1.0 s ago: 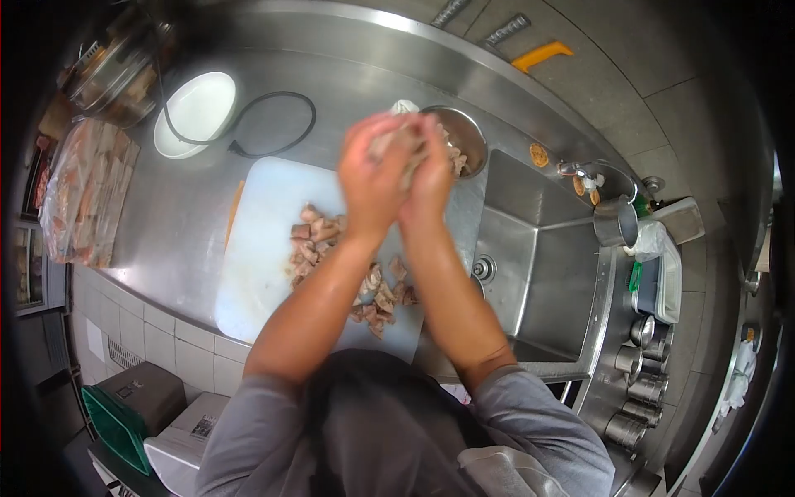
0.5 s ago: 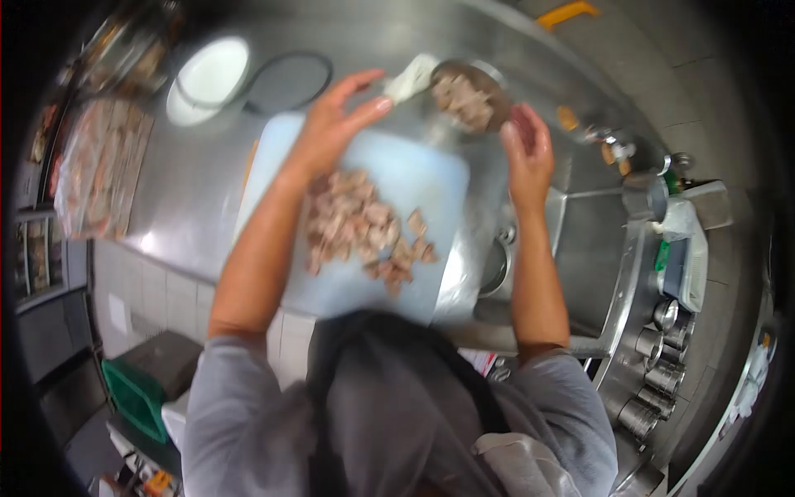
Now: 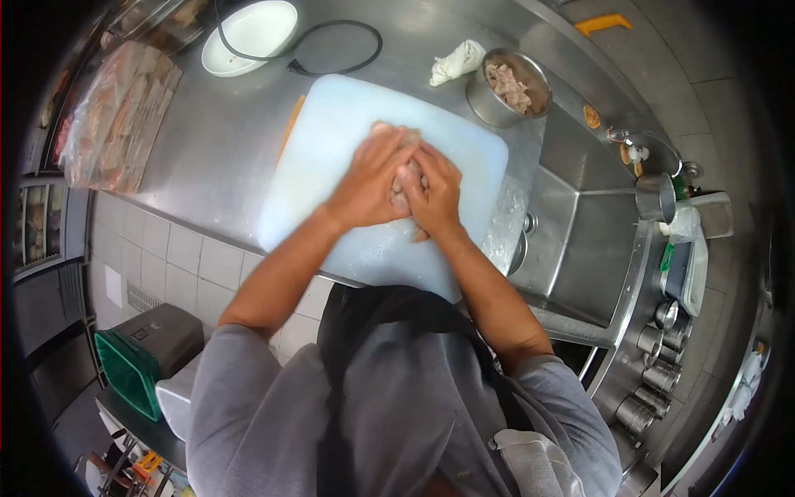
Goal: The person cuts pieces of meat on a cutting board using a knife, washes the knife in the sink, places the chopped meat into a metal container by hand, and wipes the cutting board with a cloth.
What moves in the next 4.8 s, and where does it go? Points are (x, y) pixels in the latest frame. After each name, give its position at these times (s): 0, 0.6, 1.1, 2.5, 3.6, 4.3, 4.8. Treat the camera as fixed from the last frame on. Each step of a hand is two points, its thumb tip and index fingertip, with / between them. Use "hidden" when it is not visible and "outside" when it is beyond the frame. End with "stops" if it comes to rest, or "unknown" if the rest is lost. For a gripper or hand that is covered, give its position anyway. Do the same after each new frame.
handful of chopped meat: (400, 171) (499, 122) (529, 80) hidden hidden hidden hidden
handful of chopped meat: hidden (431, 172) (431, 172) (541, 89) (516, 84) stops
white cloth: (456, 62) (456, 62) (456, 62) (456, 62) (454, 66) (310, 101) (289, 153)
left hand: (416, 201)/(419, 144) (498, 109)/(489, 85) (515, 52)/(497, 39) (535, 99)/(539, 60) (434, 72)/(431, 58) (282, 119)/(283, 108) (292, 183)/(282, 162)
right hand: (400, 171)/(412, 151) (530, 105)/(507, 94) (580, 77)/(571, 71) (561, 95)/(546, 72) (398, 186)/(393, 175) (414, 190)/(408, 187) (347, 124)/(362, 97)

